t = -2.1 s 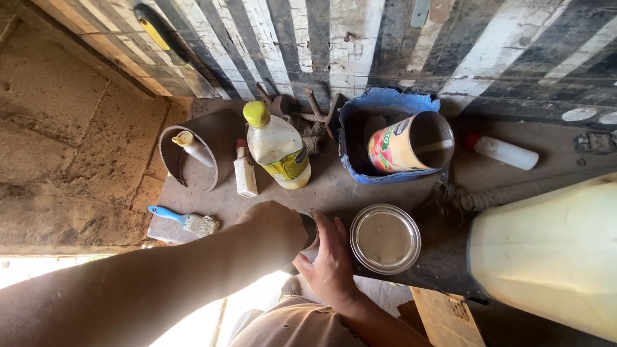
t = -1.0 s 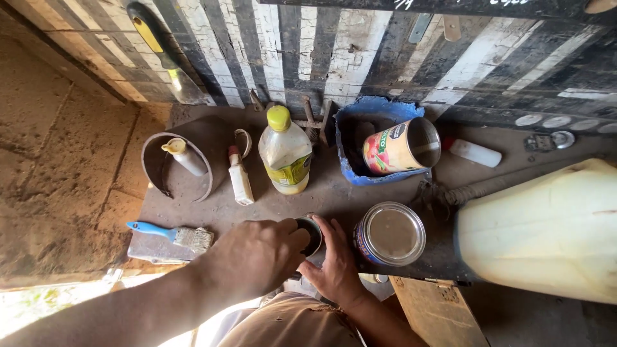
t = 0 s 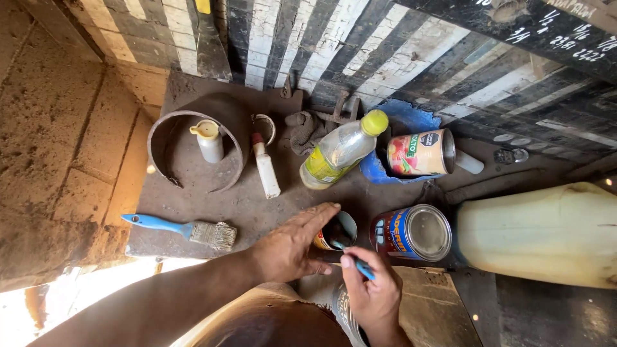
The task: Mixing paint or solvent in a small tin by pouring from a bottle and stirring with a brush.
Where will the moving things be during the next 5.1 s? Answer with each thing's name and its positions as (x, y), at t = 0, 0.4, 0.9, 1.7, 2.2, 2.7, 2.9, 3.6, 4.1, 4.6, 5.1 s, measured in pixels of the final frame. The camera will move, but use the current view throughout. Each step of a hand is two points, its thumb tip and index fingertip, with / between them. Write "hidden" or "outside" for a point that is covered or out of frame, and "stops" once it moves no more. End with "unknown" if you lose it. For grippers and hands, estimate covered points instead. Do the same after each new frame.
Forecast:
blue-handled paintbrush with brown bristles: (351, 256) (360, 247) (353, 235) (352, 245) (349, 244) (348, 240) (347, 238) (351, 248) (350, 234) (350, 239) (349, 245)
left hand: (331, 275)/(336, 205) (333, 264)/(332, 210) (338, 260)/(332, 222) (334, 260)/(325, 212) stops
right hand: (347, 262)/(347, 254) (365, 245)/(360, 245) (346, 231)/(346, 236) (353, 251)/(346, 247) (344, 242)/(354, 255) (343, 237)/(345, 246) (342, 236)/(347, 247) (350, 259)/(341, 245) (353, 243)/(342, 237) (346, 251)/(337, 235) (341, 255)/(336, 250)

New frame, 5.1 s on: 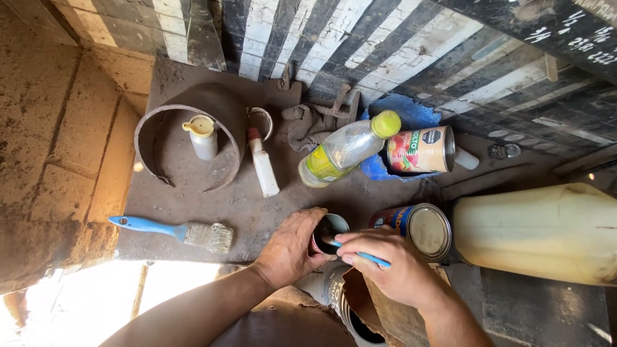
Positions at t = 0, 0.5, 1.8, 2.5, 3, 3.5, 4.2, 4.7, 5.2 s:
blue-handled paintbrush with brown bristles: (351, 250) (349, 242) (350, 240) (348, 239) (350, 246) (348, 243) stops
right hand: (343, 260)/(338, 255) (341, 247)/(331, 239) (348, 243)/(339, 246) (348, 240)/(340, 245) (349, 249)/(337, 254) (343, 244)/(335, 247) (338, 234)/(331, 241) (334, 230)/(335, 248) (330, 223)/(340, 252)

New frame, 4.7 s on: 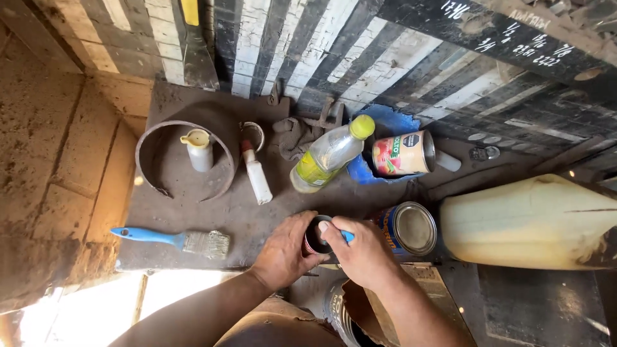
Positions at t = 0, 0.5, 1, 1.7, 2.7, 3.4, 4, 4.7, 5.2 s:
blue-handled paintbrush with brown bristles: (335, 234) (333, 234) (337, 231) (341, 247) (336, 235) (335, 247) (336, 243) (343, 240) (342, 239)
right hand: (324, 225)/(327, 243) (319, 218)/(330, 245) (326, 220)/(330, 243) (343, 258)/(343, 264) (332, 232)/(330, 246) (333, 249)/(332, 258) (326, 240)/(335, 260) (347, 246)/(342, 248) (341, 235)/(336, 247)

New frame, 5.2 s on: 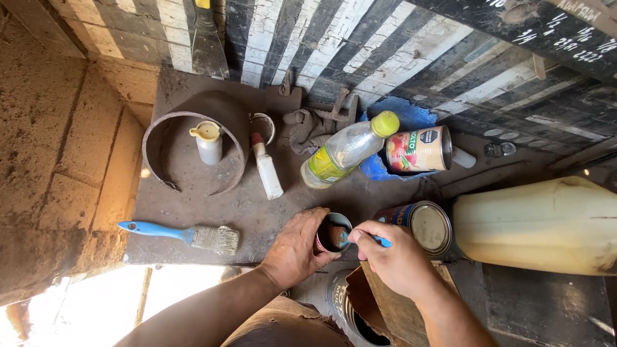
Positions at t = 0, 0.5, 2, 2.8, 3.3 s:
blue-handled paintbrush with brown bristles: (357, 238) (350, 235) (365, 240) (345, 226) (351, 230)
small open tin with red label: (333, 233) (332, 233) (363, 232) (349, 235) (349, 235)
left hand: (338, 256)/(328, 210) (337, 255)/(327, 211) (369, 243)/(364, 233) (363, 224)/(350, 224) (360, 221)/(351, 223)
right hand: (356, 235)/(351, 246) (347, 236)/(346, 247) (387, 263)/(384, 232) (340, 256)/(352, 213) (337, 255)/(352, 213)

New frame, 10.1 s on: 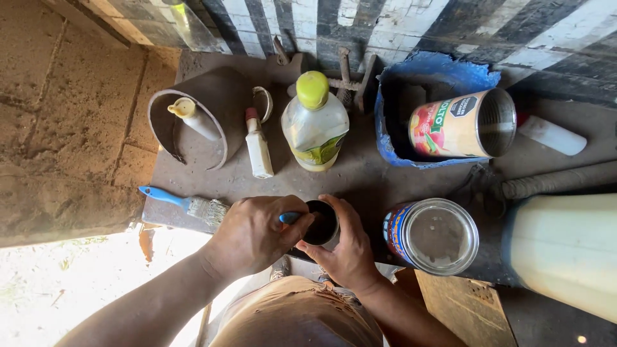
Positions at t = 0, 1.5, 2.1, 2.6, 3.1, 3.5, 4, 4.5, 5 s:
blue-handled paintbrush with brown bristles: (292, 218) (304, 257) (294, 250) (301, 249) (326, 269) (337, 271) (334, 271) (290, 240) (301, 241)
left hand: (311, 218)/(305, 216) (312, 246)/(319, 248) (302, 240)/(298, 260) (321, 246)/(316, 244) (322, 257)/(329, 261) (305, 294)/(332, 278) (318, 295)/(326, 281) (310, 232)/(313, 229) (314, 238)/(315, 236)
right hand: (300, 244)/(326, 199) (304, 248)/(336, 204) (303, 250)/(335, 205) (305, 252)/(331, 209) (303, 253)/(336, 210) (316, 253)/(332, 209) (306, 254)/(332, 210) stops

